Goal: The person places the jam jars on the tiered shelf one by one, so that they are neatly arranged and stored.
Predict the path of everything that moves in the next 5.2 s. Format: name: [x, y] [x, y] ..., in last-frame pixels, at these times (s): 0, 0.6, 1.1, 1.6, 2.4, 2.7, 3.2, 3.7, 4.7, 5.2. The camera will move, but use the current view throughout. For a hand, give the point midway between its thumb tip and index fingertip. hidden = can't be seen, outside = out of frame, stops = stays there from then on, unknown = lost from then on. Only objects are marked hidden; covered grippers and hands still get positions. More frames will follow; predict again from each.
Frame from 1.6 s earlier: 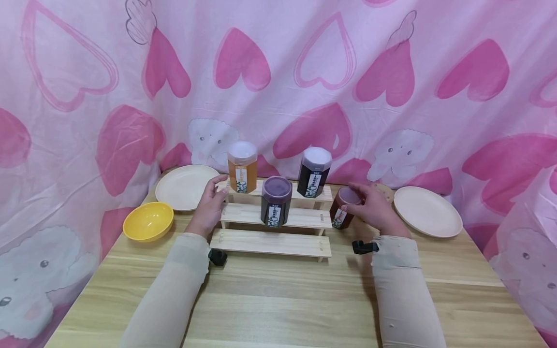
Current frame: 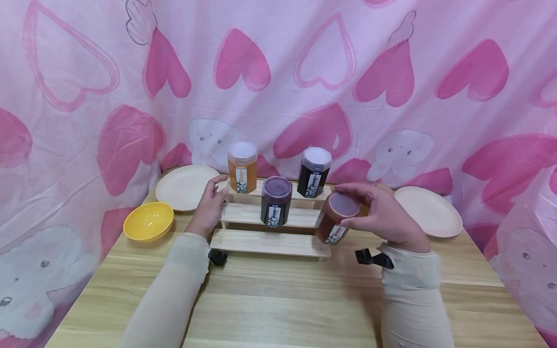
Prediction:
reddish-brown jam jar: [336, 218] [313, 234] [300, 240] [289, 243] [268, 241] [260, 239] [256, 238] [245, 234] [236, 229] [237, 229]
right hand: [341, 206] [312, 226] [298, 235] [288, 238] [265, 236] [258, 235] [253, 233] [241, 229] [233, 225] [288, 201]

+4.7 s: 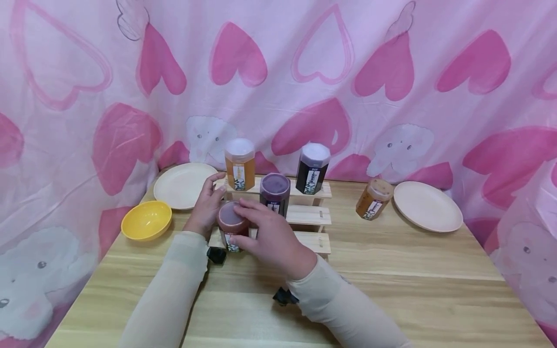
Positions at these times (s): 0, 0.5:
right hand: [230, 224] [286, 199]

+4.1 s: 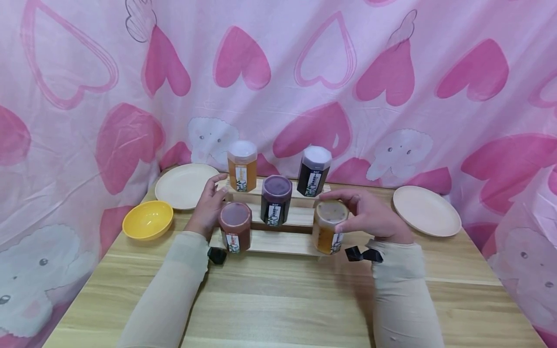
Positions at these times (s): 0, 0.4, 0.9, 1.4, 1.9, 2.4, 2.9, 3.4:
amber jam jar with tan lid: [329, 227] [314, 232] [316, 235] [312, 236] [308, 234] stops
right hand: [329, 214] [312, 221] [315, 225] [313, 224] [309, 223] stops

